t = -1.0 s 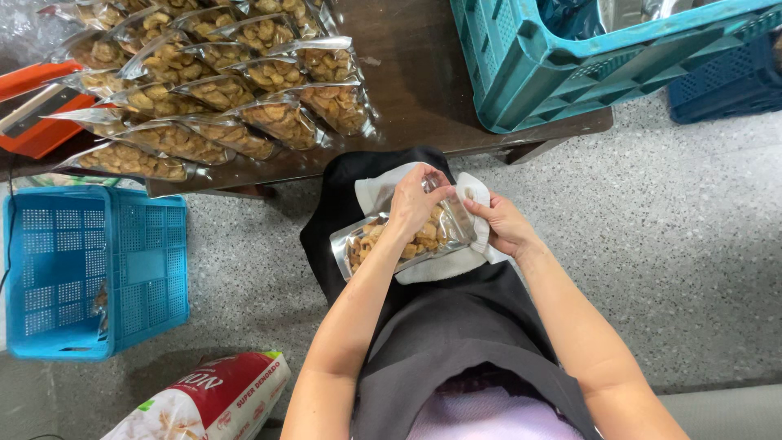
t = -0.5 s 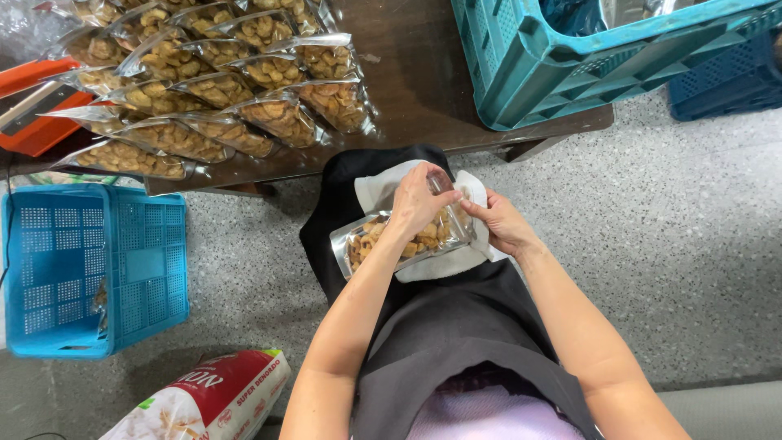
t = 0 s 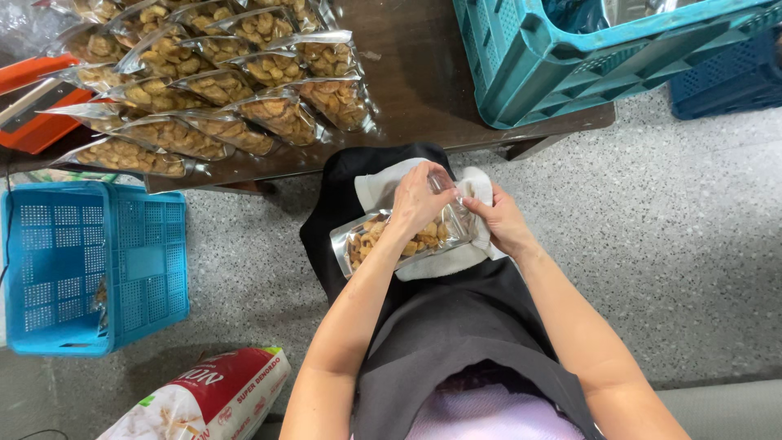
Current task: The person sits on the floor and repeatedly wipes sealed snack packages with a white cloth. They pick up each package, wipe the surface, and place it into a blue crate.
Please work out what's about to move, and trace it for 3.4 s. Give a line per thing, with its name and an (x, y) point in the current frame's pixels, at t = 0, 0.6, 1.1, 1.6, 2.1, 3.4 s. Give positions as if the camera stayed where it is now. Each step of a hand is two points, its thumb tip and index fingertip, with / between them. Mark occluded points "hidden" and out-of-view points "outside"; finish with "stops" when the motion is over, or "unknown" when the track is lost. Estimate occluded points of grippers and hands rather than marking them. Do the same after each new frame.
white cloth: (457, 227) (453, 222) (446, 212) (457, 216) (476, 229) (442, 212)
clear snack pouch: (406, 235) (407, 237) (408, 242) (406, 240) (394, 254) (295, 8)
left hand: (455, 194)/(440, 172) (442, 192)/(434, 168) (426, 183)/(427, 178) (423, 176)/(424, 176) (429, 209)/(426, 200) (293, 11)/outside
right hand: (467, 199)/(464, 186) (443, 198)/(454, 188) (434, 190)/(428, 185) (458, 224)/(461, 225) (463, 293)/(478, 285) outside

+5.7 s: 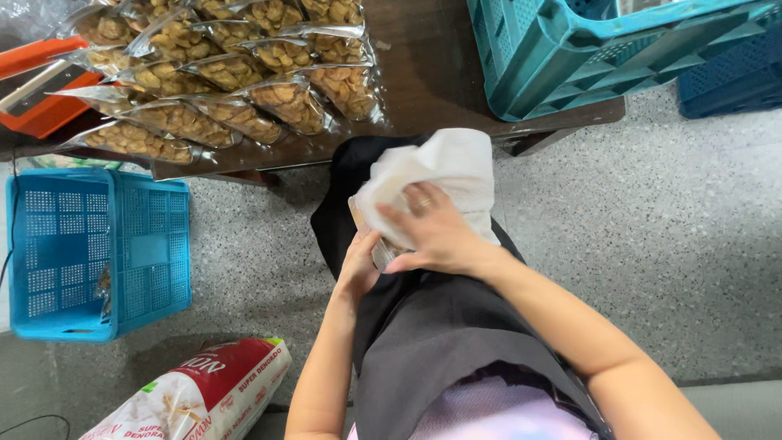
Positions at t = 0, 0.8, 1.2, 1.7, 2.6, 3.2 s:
white cloth: (440, 183) (437, 197) (466, 200) (435, 203) (430, 215) (477, 201)
clear snack pouch: (381, 232) (406, 216) (421, 207) (369, 242) (366, 221) (403, 249)
left hand: (377, 225)/(385, 209) (378, 229)/(386, 221) (377, 219)/(384, 210) (384, 265)/(386, 259) (371, 236)/(363, 250) (398, 258)/(399, 251)
right hand: (409, 251)/(402, 206) (392, 244)/(380, 225) (513, 159)/(502, 155) (419, 251)/(396, 233) (399, 277)/(378, 251) (561, 161)/(527, 156)

